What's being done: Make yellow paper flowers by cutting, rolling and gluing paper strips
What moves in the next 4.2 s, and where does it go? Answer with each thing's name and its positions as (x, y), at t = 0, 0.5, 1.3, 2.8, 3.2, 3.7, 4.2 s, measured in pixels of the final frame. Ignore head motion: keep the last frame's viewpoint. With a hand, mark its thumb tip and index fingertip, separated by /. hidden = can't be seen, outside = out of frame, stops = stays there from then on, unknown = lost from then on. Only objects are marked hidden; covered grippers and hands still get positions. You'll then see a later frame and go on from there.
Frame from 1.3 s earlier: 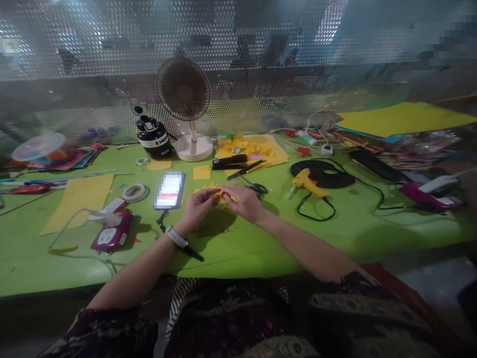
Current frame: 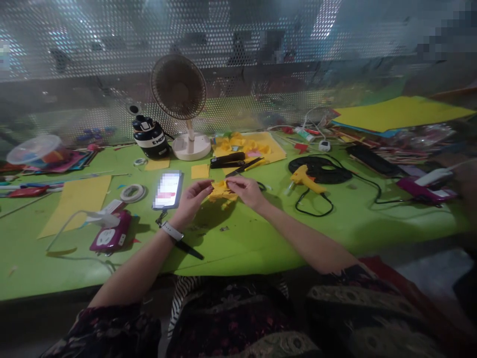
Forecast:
left hand: (212, 189)/(212, 182) (211, 190)/(212, 184) (212, 190)/(214, 185) (213, 191)/(215, 185) (215, 191)/(217, 186) (212, 194)/(217, 186) (210, 196)/(216, 191)
right hand: (226, 184)/(222, 182) (226, 186)/(221, 184) (232, 183)/(223, 179) (230, 184)/(224, 185) (229, 186)/(224, 186) (227, 191)/(220, 187) (228, 194)/(216, 190)

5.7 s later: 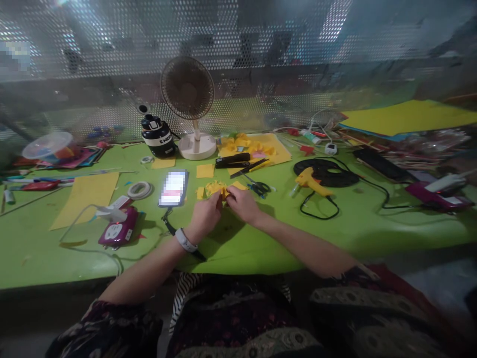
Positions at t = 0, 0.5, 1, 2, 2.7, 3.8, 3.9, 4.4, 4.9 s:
left hand: (222, 198)/(224, 195) (221, 208)/(220, 183) (235, 216)/(223, 185) (220, 195)/(222, 183) (215, 186)/(213, 178) (212, 187)/(212, 184) (211, 187)/(213, 184) (216, 191)/(217, 186) (217, 188)/(215, 183)
right hand: (227, 194)/(224, 199) (219, 206)/(213, 185) (212, 231)/(218, 181) (227, 197)/(222, 179) (229, 190)/(227, 180) (233, 199)/(232, 200) (235, 195)/(233, 195) (231, 189)/(227, 188) (232, 184)/(233, 178)

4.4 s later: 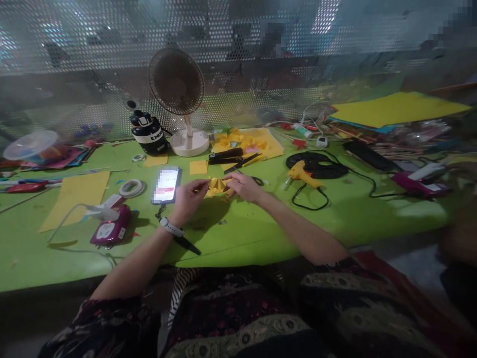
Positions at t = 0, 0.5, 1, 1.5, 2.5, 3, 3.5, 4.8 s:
yellow hot glue gun: (301, 173) (301, 173) (301, 173) (304, 167) (309, 158) (231, 178) (228, 186) (226, 187)
left hand: (209, 186)/(210, 182) (210, 184)/(208, 179) (211, 183)/(209, 184) (208, 182)/(207, 182) (208, 182)/(207, 182) (202, 178)/(203, 180) stops
right hand: (224, 184)/(221, 183) (225, 179)/(226, 173) (221, 181)/(224, 176) (265, 173)/(265, 168) (300, 166)/(301, 162) (235, 191)/(235, 185) (227, 197)/(230, 196) (226, 198)/(233, 199)

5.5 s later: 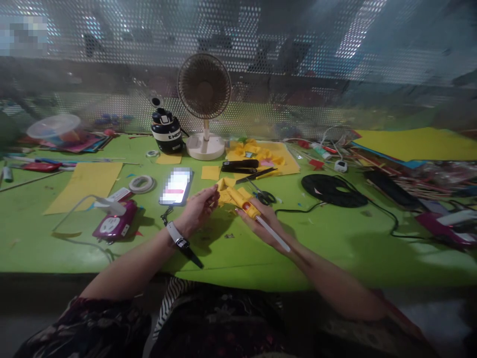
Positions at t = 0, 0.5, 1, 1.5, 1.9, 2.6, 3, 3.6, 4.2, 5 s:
yellow hot glue gun: (241, 201) (242, 202) (242, 202) (247, 204) (321, 193) (313, 196) stops
right hand: (238, 211)/(245, 214) (238, 211)/(246, 213) (238, 212)/(243, 212) (251, 216)/(252, 206) (313, 200)/(323, 195) (308, 193)/(310, 190) (236, 210)/(233, 210) (236, 207)/(237, 208) (232, 204)/(229, 203) (231, 204)/(232, 206)

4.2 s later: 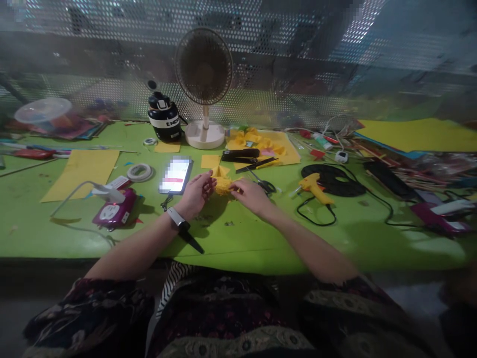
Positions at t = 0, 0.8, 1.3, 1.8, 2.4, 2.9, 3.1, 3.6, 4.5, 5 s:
yellow paper flower: (222, 181) (225, 183) (229, 187) (231, 187) (231, 187) (230, 186) (231, 187) (230, 188) (234, 181) (233, 181)
left hand: (212, 172)/(212, 175) (217, 178)/(218, 181) (225, 189)/(221, 191) (227, 194)/(230, 187) (226, 193)/(228, 190) (225, 192)/(226, 189) (224, 188)/(224, 186) (223, 184)/(222, 183) (224, 188)/(230, 184) (224, 187)/(229, 184)
right hand: (232, 193)/(229, 192) (232, 192)/(232, 194) (233, 190)/(235, 193) (233, 191)/(234, 193) (232, 192)/(234, 194) (232, 191)/(233, 192) (236, 190)/(235, 189) (235, 198)/(233, 199) (242, 182)/(240, 183) (240, 183)/(238, 185)

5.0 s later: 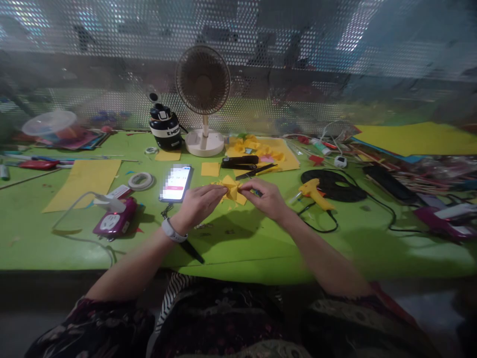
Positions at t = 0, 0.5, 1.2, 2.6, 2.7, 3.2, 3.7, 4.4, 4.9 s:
right hand: (240, 191)/(237, 193) (239, 192)/(237, 193) (239, 193)/(236, 194) (242, 188)/(242, 178) (242, 190)/(240, 178) (239, 190)/(235, 188) (240, 189)/(234, 188) (245, 185)/(242, 181) (243, 185)/(242, 189)

